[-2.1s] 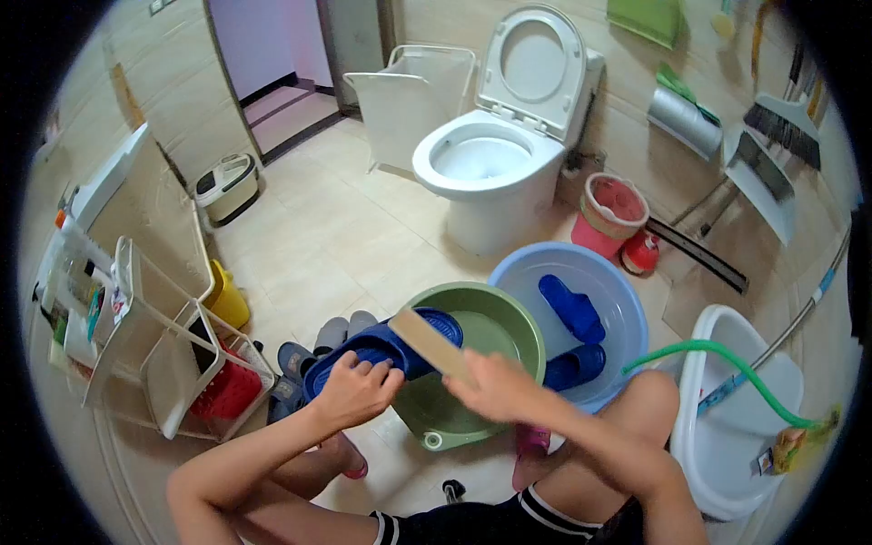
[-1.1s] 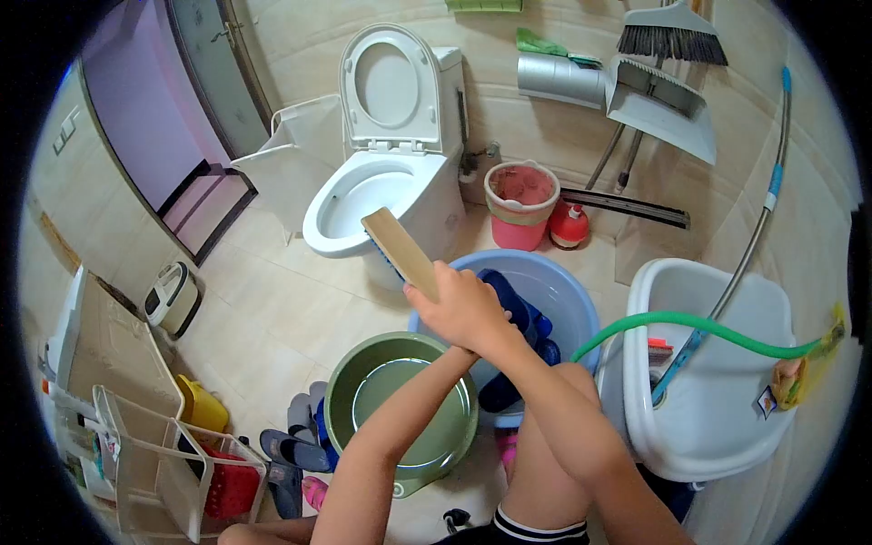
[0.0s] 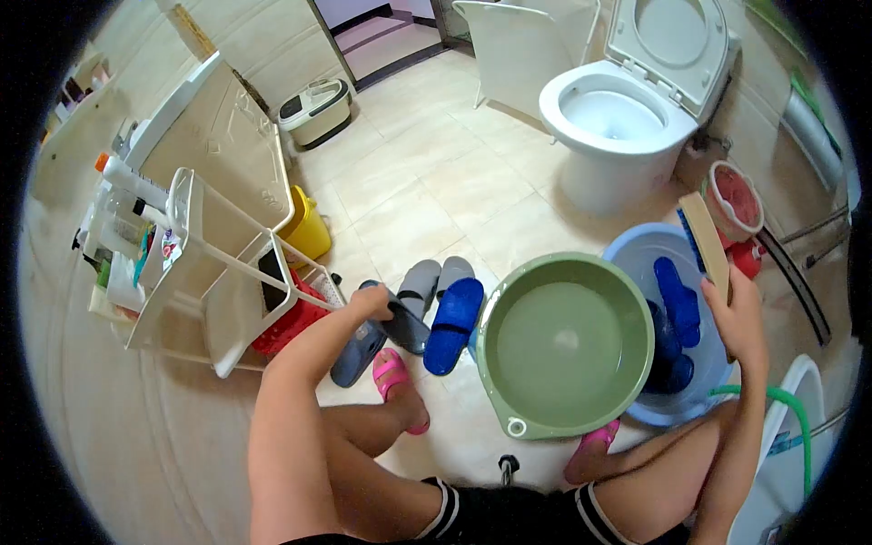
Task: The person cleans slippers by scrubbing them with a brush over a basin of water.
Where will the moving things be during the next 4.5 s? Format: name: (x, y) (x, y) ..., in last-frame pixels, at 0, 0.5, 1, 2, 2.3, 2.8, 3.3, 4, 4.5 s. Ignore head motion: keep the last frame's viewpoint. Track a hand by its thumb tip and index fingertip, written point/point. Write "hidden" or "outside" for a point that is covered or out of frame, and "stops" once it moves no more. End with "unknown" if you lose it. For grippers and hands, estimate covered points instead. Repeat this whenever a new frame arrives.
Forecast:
wooden scrub brush: (706, 245) (688, 242) (650, 239) (565, 337) (574, 333) (551, 334) (521, 374) (575, 313) (536, 336)
grey slipper with bear patch: (398, 319) (392, 319) (410, 247) (508, 347) (493, 366) (493, 335) (506, 340) (493, 343) (486, 343)
left hand: (386, 315)/(382, 298) (380, 320)/(376, 293) (387, 246)/(403, 224) (495, 319)/(502, 294) (504, 337)/(507, 316) (482, 302)/(484, 292) (506, 303)/(518, 315) (500, 298)/(513, 310) (486, 299)/(499, 306)
right hand: (708, 283)/(713, 270) (696, 280)/(706, 271) (664, 282)/(679, 271) (584, 381)/(603, 359) (582, 381)/(604, 372) (563, 384)/(590, 370) (547, 422)/(573, 398) (587, 362)/(611, 348) (559, 381)/(582, 365)

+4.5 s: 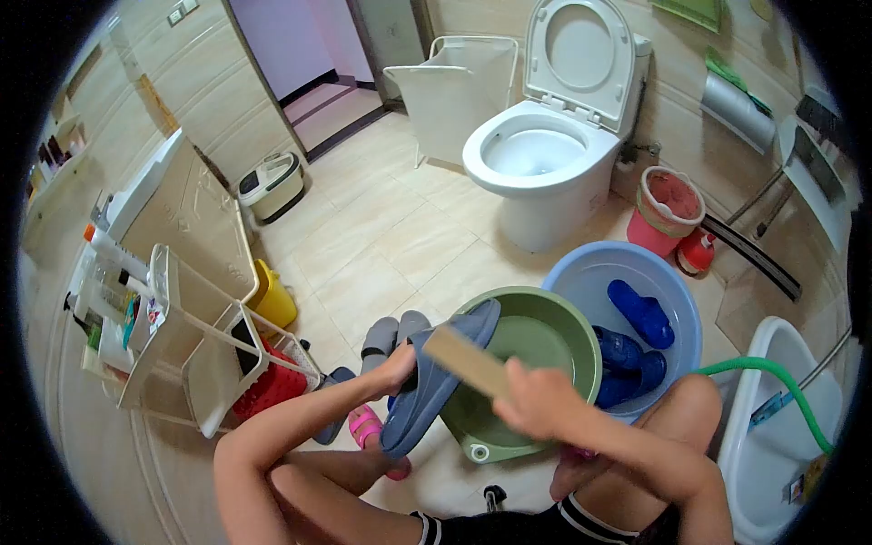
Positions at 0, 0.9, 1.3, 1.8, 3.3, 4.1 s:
wooden scrub brush: (469, 362) (533, 308) (553, 299) (554, 281) (536, 297) (568, 289)
grey slipper with bear patch: (436, 379) (484, 335) (504, 366) (516, 373) (500, 379) (497, 349)
left hand: (429, 340)/(443, 345) (469, 341)/(467, 336) (485, 366)/(479, 346) (499, 370)/(499, 350) (512, 371)/(487, 352) (488, 327)/(489, 338)
right hand: (496, 398)/(518, 381) (563, 340)/(582, 322) (580, 335)/(599, 321) (583, 323)/(601, 306) (570, 332)/(585, 314) (583, 327)/(604, 317)

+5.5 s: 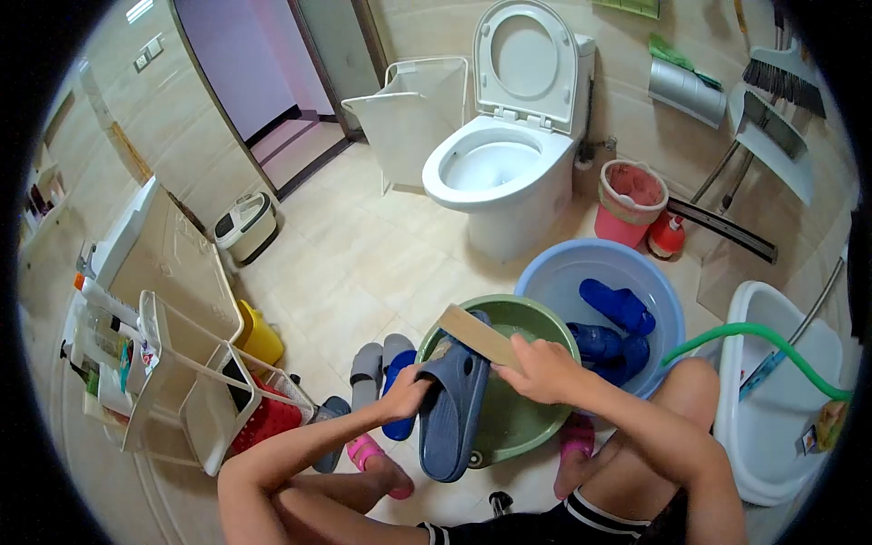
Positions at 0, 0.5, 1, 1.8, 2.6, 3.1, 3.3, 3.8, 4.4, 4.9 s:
wooden scrub brush: (480, 337) (467, 353) (472, 349) (480, 340) (489, 328) (476, 359) (490, 327) (467, 372) (477, 337) (490, 318)
grey slipper with bear patch: (452, 395) (438, 377) (445, 376) (460, 372) (453, 357) (450, 369) (451, 365) (436, 366) (428, 365) (441, 361)
left hand: (430, 383)/(445, 372) (417, 355)/(426, 350) (420, 360)/(432, 353) (435, 366)/(436, 346) (438, 340)/(431, 331) (436, 358)/(437, 339) (435, 352)/(435, 332) (419, 357)/(418, 338) (408, 355)/(404, 345) (418, 345)/(431, 338)
right hand: (497, 371)/(518, 354) (488, 386)/(512, 366) (488, 382)/(512, 368) (505, 371)/(527, 354) (511, 361)/(532, 344) (496, 394)/(514, 376) (510, 358)/(530, 343) (491, 405)/(509, 383) (493, 376)/(517, 362) (511, 356)/(532, 337)

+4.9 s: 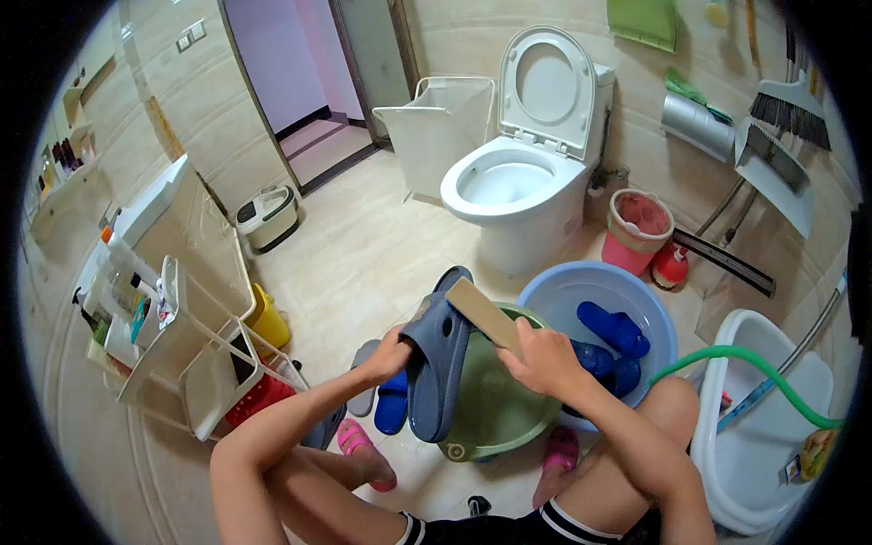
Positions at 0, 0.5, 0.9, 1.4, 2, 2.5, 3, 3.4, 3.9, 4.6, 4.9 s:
wooden scrub brush: (485, 315) (469, 342) (473, 337) (454, 374) (449, 385) (464, 377) (465, 364) (465, 361) (467, 371) (504, 300) (499, 328)
grey slipper with bear patch: (437, 354) (441, 374) (439, 386) (436, 389) (438, 364) (452, 342) (463, 329) (458, 334) (461, 341) (461, 337) (470, 345)
left hand: (418, 336)/(431, 332) (422, 345)/(434, 345) (427, 361)/(439, 356) (421, 363)/(436, 358) (418, 355)/(429, 354) (439, 337)/(447, 323) (451, 323)/(459, 310) (443, 323)/(450, 323) (446, 335)/(452, 324) (444, 319)/(452, 310) (451, 328)/(457, 314)
right hand: (500, 351)/(522, 337) (497, 371)/(516, 350) (495, 373)/(516, 356) (483, 404)/(500, 383) (481, 409)/(494, 384) (497, 403)/(505, 376) (501, 382)/(511, 354) (500, 383)/(512, 356) (509, 387)/(516, 359) (538, 331)/(553, 312) (540, 352)/(544, 335)

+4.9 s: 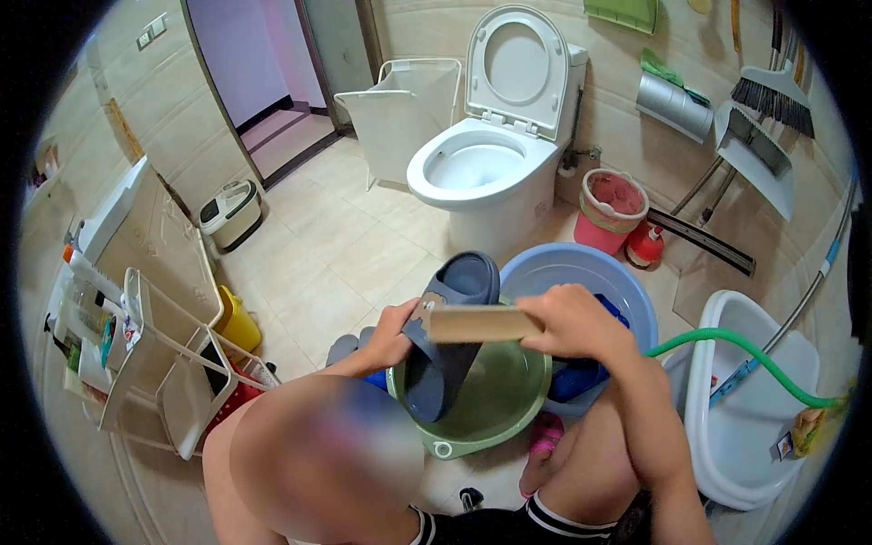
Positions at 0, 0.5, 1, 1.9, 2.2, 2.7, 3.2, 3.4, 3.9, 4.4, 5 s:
wooden scrub brush: (480, 323) (497, 279) (463, 317) (470, 341) (472, 331) (491, 318) (507, 318) (490, 332) (458, 352) (480, 337) (455, 383)
grey slipper with bear patch: (448, 341) (450, 339) (437, 344) (424, 373) (435, 364) (441, 358) (435, 365) (430, 365) (438, 348) (453, 366) (438, 371)
left hand: (427, 324)/(432, 309) (429, 324)/(427, 315) (415, 326)/(416, 314) (411, 362)/(416, 339) (416, 358)/(416, 339) (421, 359)/(421, 336) (410, 368)/(411, 342) (406, 366)/(407, 340) (420, 347)/(416, 324) (437, 365)/(431, 345) (425, 370)/(410, 356)
right hand: (525, 347)/(528, 328) (536, 308)/(539, 292) (508, 342)/(512, 327) (499, 373)/(508, 357) (496, 365)/(508, 351) (515, 354)/(527, 338) (537, 340)/(546, 324) (526, 359)/(538, 344) (479, 385)/(497, 372) (505, 370)/(517, 358) (492, 409)/(493, 396)

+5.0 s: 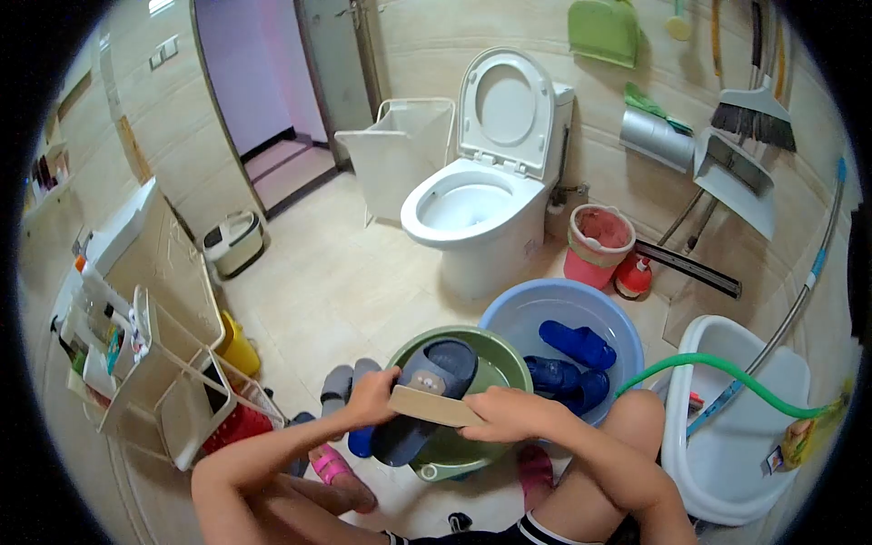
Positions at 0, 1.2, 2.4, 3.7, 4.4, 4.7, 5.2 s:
wooden scrub brush: (436, 407) (451, 369) (441, 355) (439, 347) (410, 424) (431, 375) (424, 410)
grey slipper with bear patch: (424, 398) (393, 359) (411, 403) (399, 402) (402, 379) (413, 381) (415, 379)
left hand: (411, 397)/(398, 384) (376, 365)/(375, 361) (409, 384)/(417, 377) (399, 381)/(409, 378) (403, 364)/(412, 360) (398, 353)/(405, 353) (411, 358)/(419, 365)
right hand: (469, 432)/(472, 421) (481, 395)/(496, 380) (452, 385)/(478, 378) (449, 384)/(477, 368) (434, 447)/(454, 421) (450, 404)/(477, 382) (451, 429)/(473, 407)

